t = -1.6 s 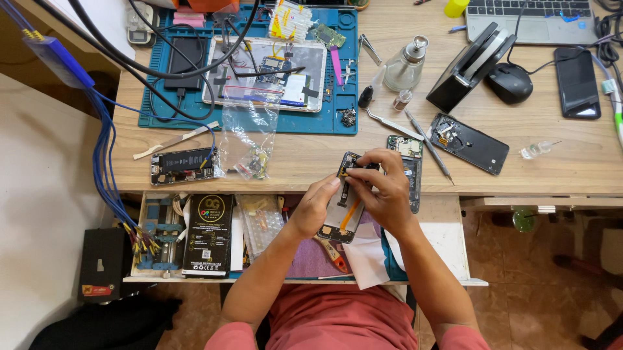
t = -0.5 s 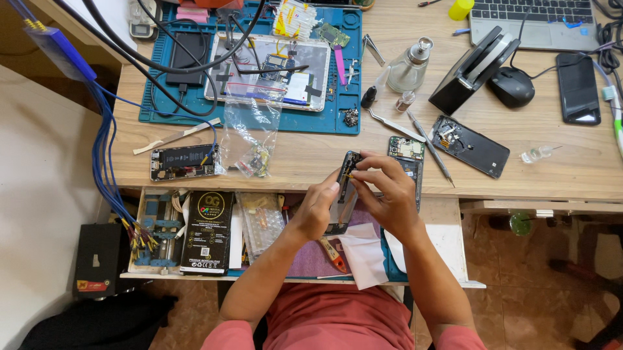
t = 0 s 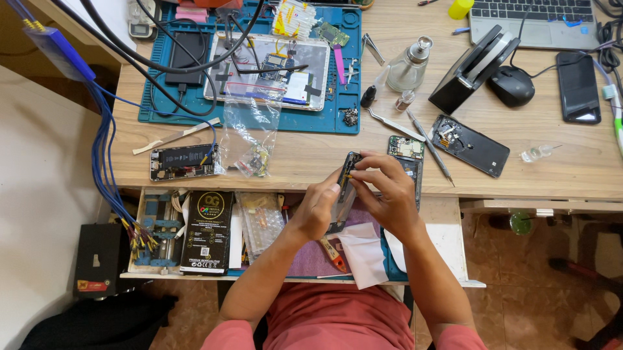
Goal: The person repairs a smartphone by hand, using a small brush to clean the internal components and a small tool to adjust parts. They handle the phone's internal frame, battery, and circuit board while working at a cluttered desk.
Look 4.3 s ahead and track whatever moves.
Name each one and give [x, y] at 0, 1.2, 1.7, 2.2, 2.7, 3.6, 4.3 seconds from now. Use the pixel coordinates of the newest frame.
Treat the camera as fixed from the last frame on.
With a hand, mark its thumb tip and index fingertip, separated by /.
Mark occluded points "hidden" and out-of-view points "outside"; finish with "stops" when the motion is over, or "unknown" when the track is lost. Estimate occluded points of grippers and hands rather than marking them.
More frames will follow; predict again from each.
black phone frame with orange flex cable: [343, 193] [344, 196] [344, 198] [338, 214] [336, 205] [310, 163] [282, 157]
left hand: [339, 181]/[363, 156] [340, 184]/[357, 170] [337, 184]/[356, 176] [339, 195]/[359, 196] [327, 192]/[346, 194] [317, 160]/[298, 143] [288, 155]/[270, 138]
right hand: [352, 178]/[350, 175] [351, 177]/[349, 174] [352, 178]/[350, 170] [364, 181]/[355, 167] [364, 186]/[358, 176] [364, 173]/[368, 150] [333, 189]/[338, 177]

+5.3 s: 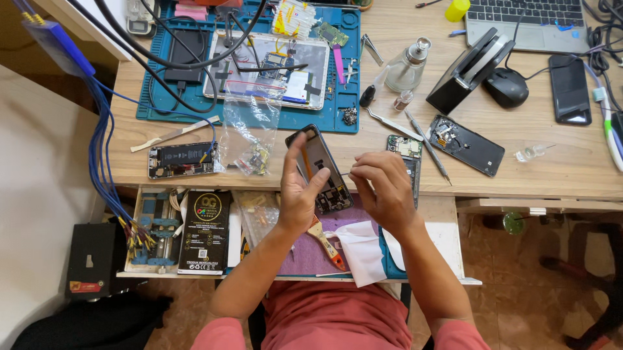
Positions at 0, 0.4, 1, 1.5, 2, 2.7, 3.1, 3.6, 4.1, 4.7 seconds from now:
left hand: [328, 169]/[303, 134] [342, 180]/[344, 173] [338, 179]/[339, 176] [341, 181]/[341, 178] [337, 178]/[339, 173] [335, 181]/[316, 171] [335, 184]/[314, 177] [336, 184]/[318, 179] [335, 180]/[320, 176] [330, 176]/[317, 172]
right hand: [351, 170]/[351, 169] [342, 174]/[342, 176] [346, 176]/[344, 174] [343, 179]/[343, 176] [344, 176]/[345, 177] [347, 179]/[348, 178] [345, 180]/[346, 181] [343, 183]/[345, 183] [345, 180]/[342, 178] [339, 181]/[336, 177]

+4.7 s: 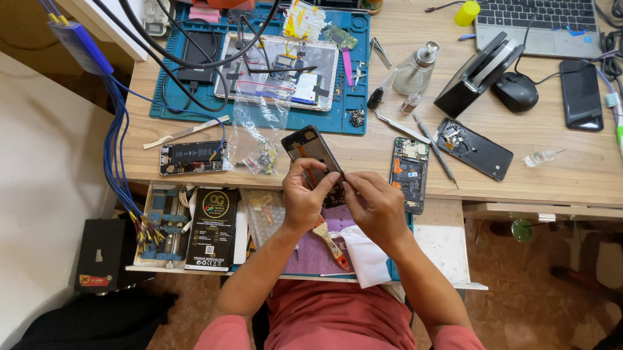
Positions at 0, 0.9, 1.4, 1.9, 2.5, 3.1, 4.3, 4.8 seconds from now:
left hand: [337, 176]/[323, 172] [341, 182]/[328, 178] [340, 174]/[345, 172] [336, 174]/[340, 175] [338, 173]/[342, 173] [339, 179]/[332, 173] [347, 186]/[333, 181] [346, 189]/[333, 186]
right hand: [345, 181]/[342, 176] [350, 174]/[350, 176] [347, 176]/[347, 173] [340, 180]/[340, 180] [343, 176]/[344, 175] [357, 174]/[357, 174] [352, 183]/[353, 184] [353, 186]/[354, 188]

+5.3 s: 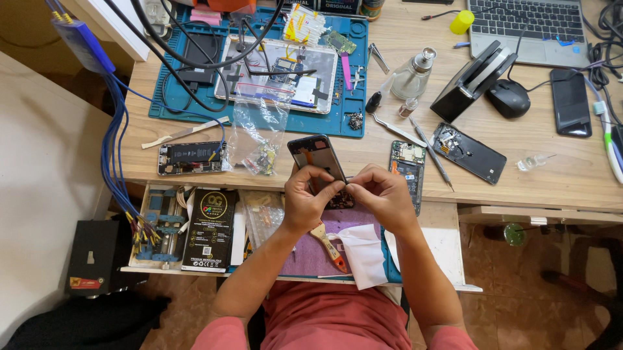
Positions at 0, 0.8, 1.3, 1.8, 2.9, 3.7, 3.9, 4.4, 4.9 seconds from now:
black phone frame with orange flex cable: [320, 172] [318, 170] [324, 172] [325, 173] [292, 154] [295, 156] [300, 158] [310, 164] [325, 166]
left hand: [342, 184]/[330, 180] [336, 179]/[323, 176] [336, 179]/[324, 177] [341, 179]/[326, 173] [307, 157]/[295, 156] [313, 160]/[299, 159] [318, 163]/[304, 161] [325, 168]/[311, 164] [336, 172]/[337, 166]
right hand: [349, 187]/[350, 184] [345, 185]/[345, 179] [353, 188]/[344, 180] [348, 186]/[344, 180] [356, 192]/[349, 185] [358, 211]/[355, 215] [357, 211]/[354, 214] [364, 196]/[362, 194] [349, 166]/[347, 165]

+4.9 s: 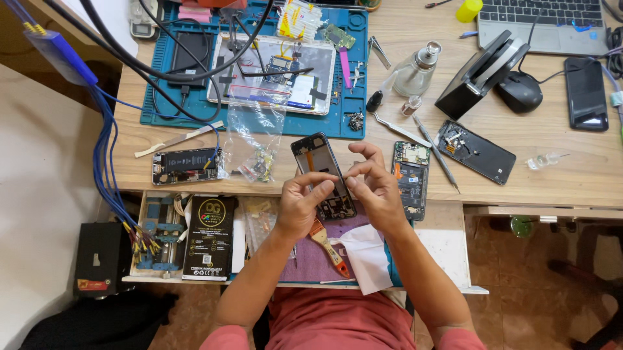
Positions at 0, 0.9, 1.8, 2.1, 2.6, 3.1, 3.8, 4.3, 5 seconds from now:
black phone frame with orange flex cable: [323, 177] [324, 176] [325, 177] [323, 177] [322, 177] [319, 180] [313, 182] stops
left hand: [335, 184]/[336, 176] [337, 182]/[338, 178] [340, 185]/[340, 181] [342, 187]/[341, 182] [339, 193]/[319, 187] [331, 190]/[299, 150] [333, 192]/[287, 153] stops
right hand: [349, 178]/[346, 176] [346, 182]/[346, 178] [344, 184]/[346, 180] [344, 183]/[343, 181] [357, 183]/[358, 183] [347, 193]/[348, 192] [346, 193]/[347, 192] [346, 193]/[347, 193] [344, 188]/[345, 188]

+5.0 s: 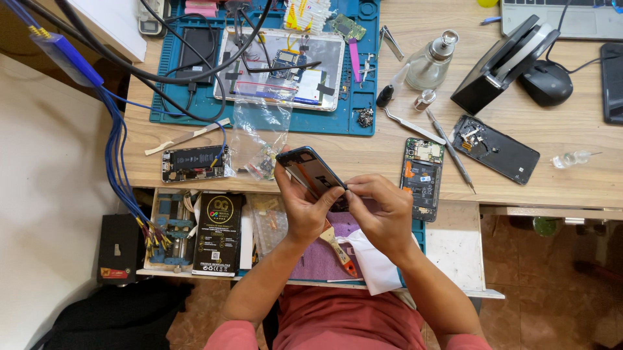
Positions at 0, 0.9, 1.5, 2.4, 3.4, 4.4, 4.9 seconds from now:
left hand: [341, 190]/[285, 151] [338, 182]/[291, 149] [338, 180]/[294, 149] [332, 178]/[292, 147] [332, 180]/[293, 148] [337, 182]/[295, 147] [339, 180]/[315, 149]

